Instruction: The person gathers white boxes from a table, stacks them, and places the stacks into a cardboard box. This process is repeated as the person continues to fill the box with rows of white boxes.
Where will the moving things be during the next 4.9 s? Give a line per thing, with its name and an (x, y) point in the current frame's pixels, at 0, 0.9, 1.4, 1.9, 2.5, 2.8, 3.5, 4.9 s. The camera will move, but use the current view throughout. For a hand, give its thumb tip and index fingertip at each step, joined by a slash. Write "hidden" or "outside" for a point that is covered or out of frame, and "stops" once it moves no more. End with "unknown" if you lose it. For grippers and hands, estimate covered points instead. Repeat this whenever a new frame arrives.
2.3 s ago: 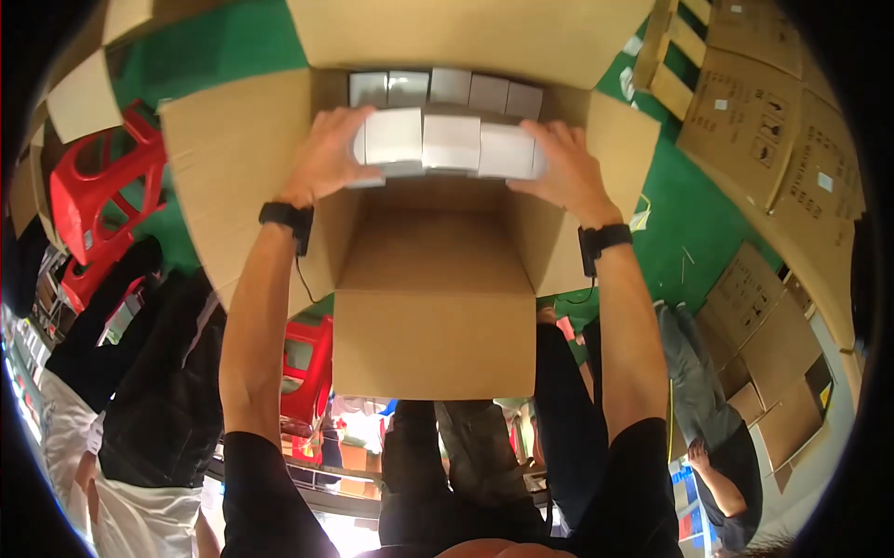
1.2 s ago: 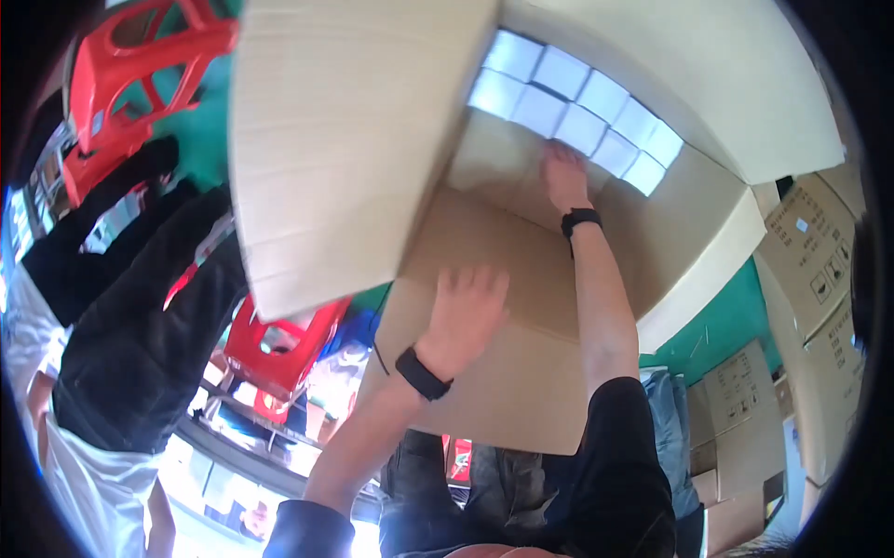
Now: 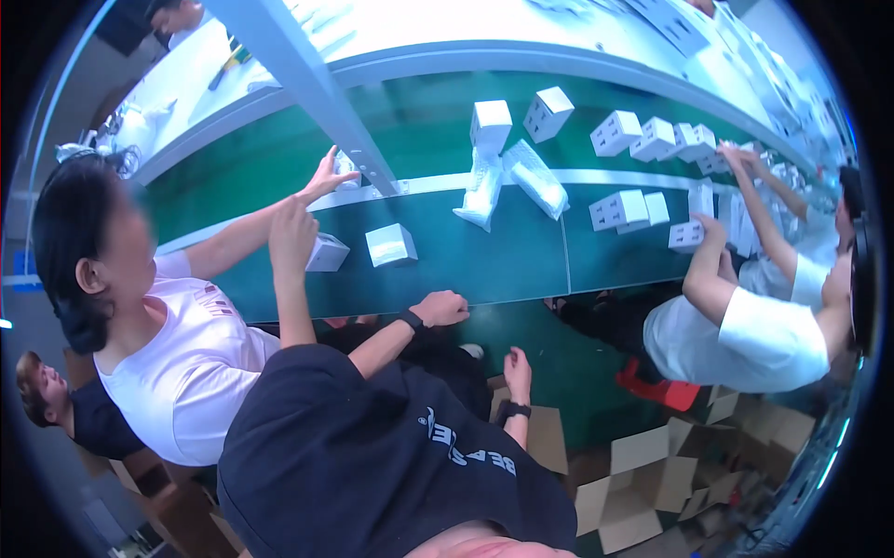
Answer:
row of white boxes: (390, 247) (390, 247) (390, 247) (392, 237) (442, 251) (444, 251) (442, 248) (469, 244)
left hand: (465, 312)/(458, 313) (334, 269)/(323, 230) (335, 242)/(316, 242) (377, 269)/(370, 221) (411, 281)/(422, 234) (408, 282)/(415, 231) (402, 279)/(406, 226) (417, 241)/(434, 202)
right hand: (508, 357)/(512, 349) (493, 147)/(483, 112) (464, 215)/(461, 170) (432, 253)/(422, 210) (478, 271)/(477, 224) (628, 202)/(626, 175) (634, 229)/(625, 192) (515, 285)/(525, 240)

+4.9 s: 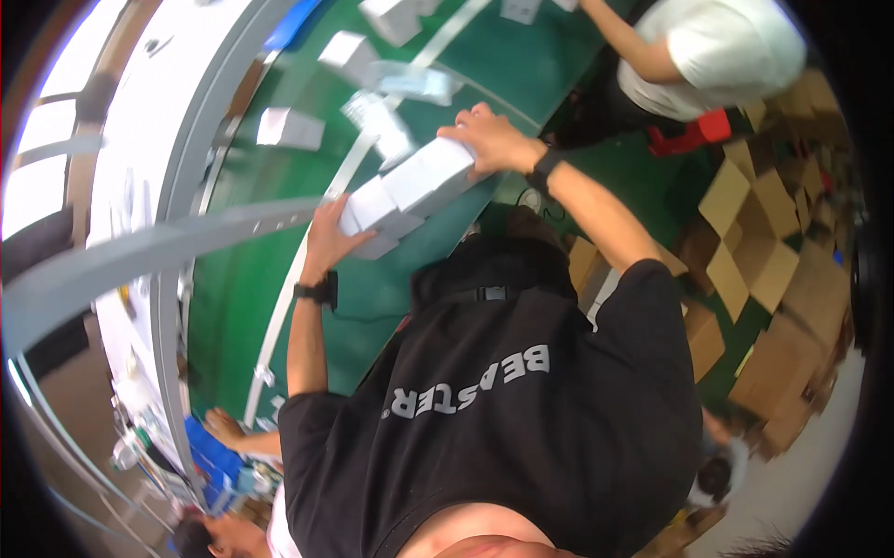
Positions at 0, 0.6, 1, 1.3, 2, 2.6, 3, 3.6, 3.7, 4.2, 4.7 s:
row of white boxes: (402, 193) (613, 307) (613, 309) (606, 302) (597, 294) (584, 284) stops
left hand: (371, 235)/(347, 195) (596, 260)/(632, 255) (614, 278)/(631, 283) (611, 274)/(623, 281) (601, 264)/(615, 276) (591, 255)/(604, 267) (588, 266)/(600, 268) (517, 225)/(521, 220) (496, 233)/(498, 228) (395, 223)/(397, 217) (289, 287)/(271, 288)
right hand: (476, 175)/(440, 137) (590, 346)/(624, 338) (588, 335)/(610, 336) (581, 323)/(600, 326) (575, 316)/(594, 318) (564, 303)/(581, 309) (566, 293)/(573, 299) (545, 281)/(546, 277) (551, 283)/(551, 278) (540, 202)/(535, 187) (365, 63)/(332, 46)

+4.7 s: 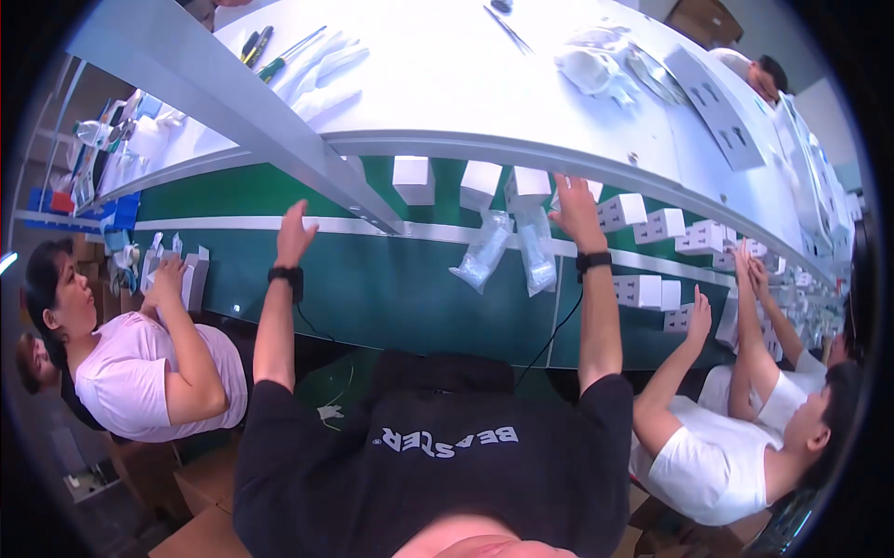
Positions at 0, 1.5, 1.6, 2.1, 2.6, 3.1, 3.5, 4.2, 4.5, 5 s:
row of white boxes: hidden (313, 270) (313, 270) (324, 269) (326, 279) (335, 285) (459, 418) (444, 492) (446, 469) (447, 446)
left hand: (317, 226)/(308, 208) (291, 203)/(281, 171) (268, 224)/(257, 190) (295, 286)/(290, 252) (298, 304)/(294, 266) (296, 301)/(294, 267) (404, 344)/(444, 346) (467, 470)/(472, 482) (470, 449)/(473, 458) (472, 426)/(471, 440)
right hand: (549, 210)/(555, 174) (466, 264)/(468, 213) (445, 290)/(444, 240) (375, 282)/(367, 239) (386, 281)/(363, 238) (373, 296)/(368, 264) (449, 439)/(483, 433) (414, 479)/(420, 490) (420, 453)/(424, 462) (419, 428)/(422, 445)

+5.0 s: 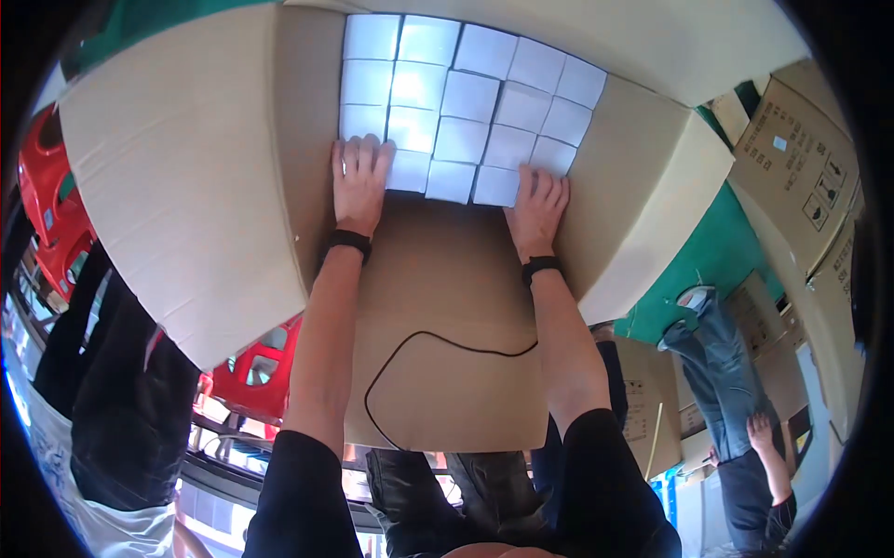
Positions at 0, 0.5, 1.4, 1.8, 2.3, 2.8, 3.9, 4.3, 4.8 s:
row of white boxes: (450, 181) (441, 204) stops
left hand: (379, 177)/(386, 141) (363, 401)/(351, 384) (373, 515)/(368, 512) (319, 528)/(316, 532) (328, 536)/(329, 541) (366, 530)/(358, 536) (423, 529)/(416, 539) (412, 529)/(399, 532) (410, 532)/(393, 535)
right hand: (510, 200)/(524, 160) (490, 338)/(485, 317) (298, 514)/(295, 512) (262, 496)/(266, 505) (281, 535)/(280, 541) (331, 533)/(332, 529) (306, 530)/(316, 534) (329, 532)/(330, 536) (318, 527)/(320, 532)

